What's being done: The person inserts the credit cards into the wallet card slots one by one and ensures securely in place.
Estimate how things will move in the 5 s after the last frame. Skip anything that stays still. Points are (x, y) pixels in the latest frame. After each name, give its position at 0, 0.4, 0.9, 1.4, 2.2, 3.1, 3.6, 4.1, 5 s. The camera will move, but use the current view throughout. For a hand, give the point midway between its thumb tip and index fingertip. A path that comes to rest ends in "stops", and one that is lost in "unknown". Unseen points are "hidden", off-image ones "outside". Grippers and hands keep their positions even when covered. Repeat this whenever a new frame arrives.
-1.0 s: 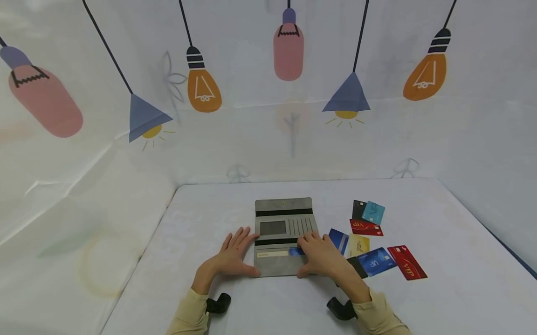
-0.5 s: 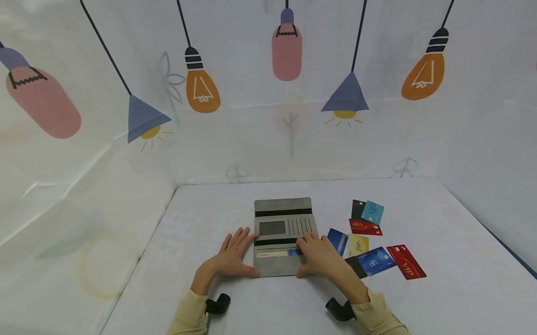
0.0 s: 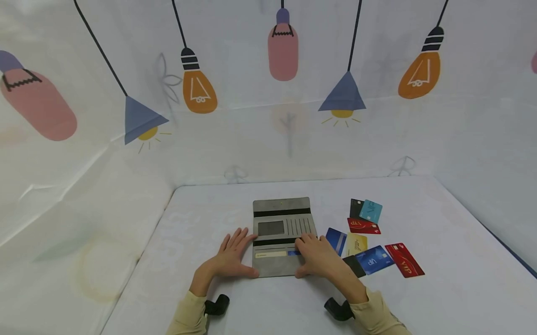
dark blue credit card with stripe: (336, 241) (336, 241) (336, 241) (333, 243) (332, 242) (337, 239) (336, 235) (331, 230) (301, 234)
right hand: (298, 268) (298, 266) (321, 240) (333, 242) (333, 244) (340, 239) (342, 230) (337, 226) (306, 231)

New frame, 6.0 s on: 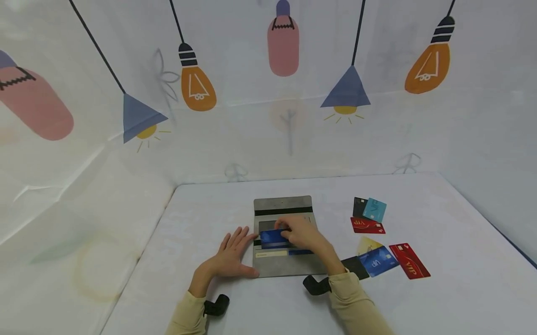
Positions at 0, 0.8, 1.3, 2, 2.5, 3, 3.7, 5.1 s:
dark blue credit card with stripe: (275, 239) (270, 240) (268, 243) stops
right hand: (279, 234) (273, 236) (272, 242) (274, 247) (276, 251) stops

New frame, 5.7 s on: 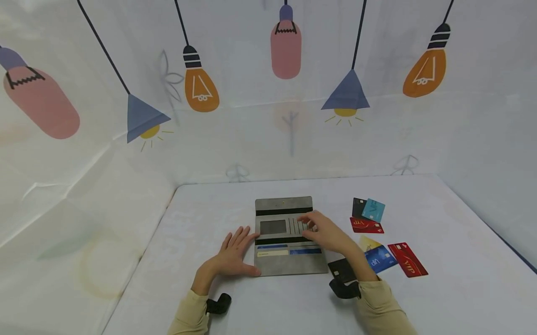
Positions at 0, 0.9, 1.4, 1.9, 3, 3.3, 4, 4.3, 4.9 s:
teal credit card: (373, 210) (373, 210) (373, 210) (373, 210) (359, 216) (358, 216) (358, 216) (357, 216) (356, 212)
right hand: (302, 229) (351, 209) (366, 221) (371, 219) (365, 221) (366, 225) (368, 224) (367, 224) (369, 218)

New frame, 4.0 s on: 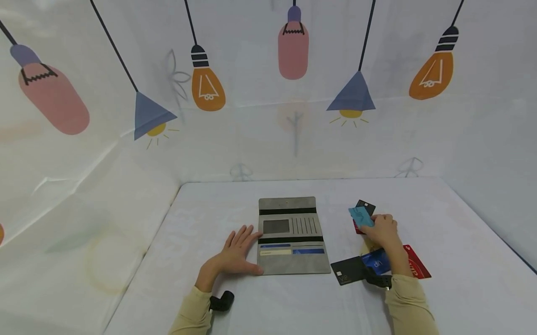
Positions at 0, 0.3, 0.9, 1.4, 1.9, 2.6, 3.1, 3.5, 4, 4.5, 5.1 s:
teal credit card: (362, 218) (361, 217) (360, 213) (356, 214) (347, 214) (332, 218) (321, 226) (314, 233) (309, 236) stops
right hand: (371, 225) (370, 226) (373, 220) (369, 215) (359, 214) (342, 217) (331, 225) (323, 231) (318, 234) stops

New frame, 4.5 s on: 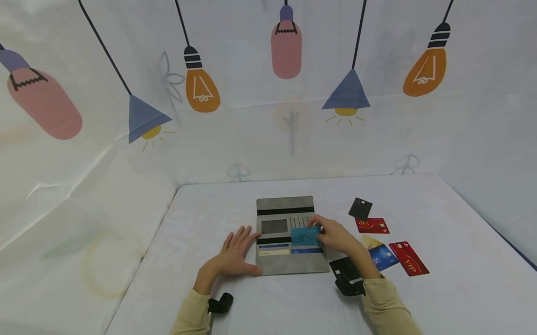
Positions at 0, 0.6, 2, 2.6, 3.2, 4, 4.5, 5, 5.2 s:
right hand: (315, 234) (312, 235) (308, 251) (306, 254) (307, 258) (322, 233) (357, 217) (372, 225) (373, 226)

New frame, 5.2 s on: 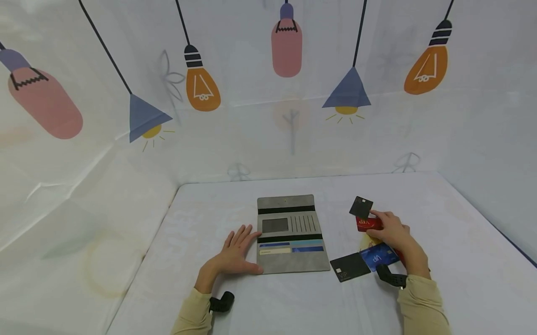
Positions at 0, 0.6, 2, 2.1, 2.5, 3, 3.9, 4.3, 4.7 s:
red VIP credit card: (369, 223) (369, 225) (371, 223) (370, 221) (357, 218) (332, 209) (305, 222) stops
right hand: (374, 225) (375, 228) (371, 227) (370, 226) (355, 223) (330, 215) (303, 228) stops

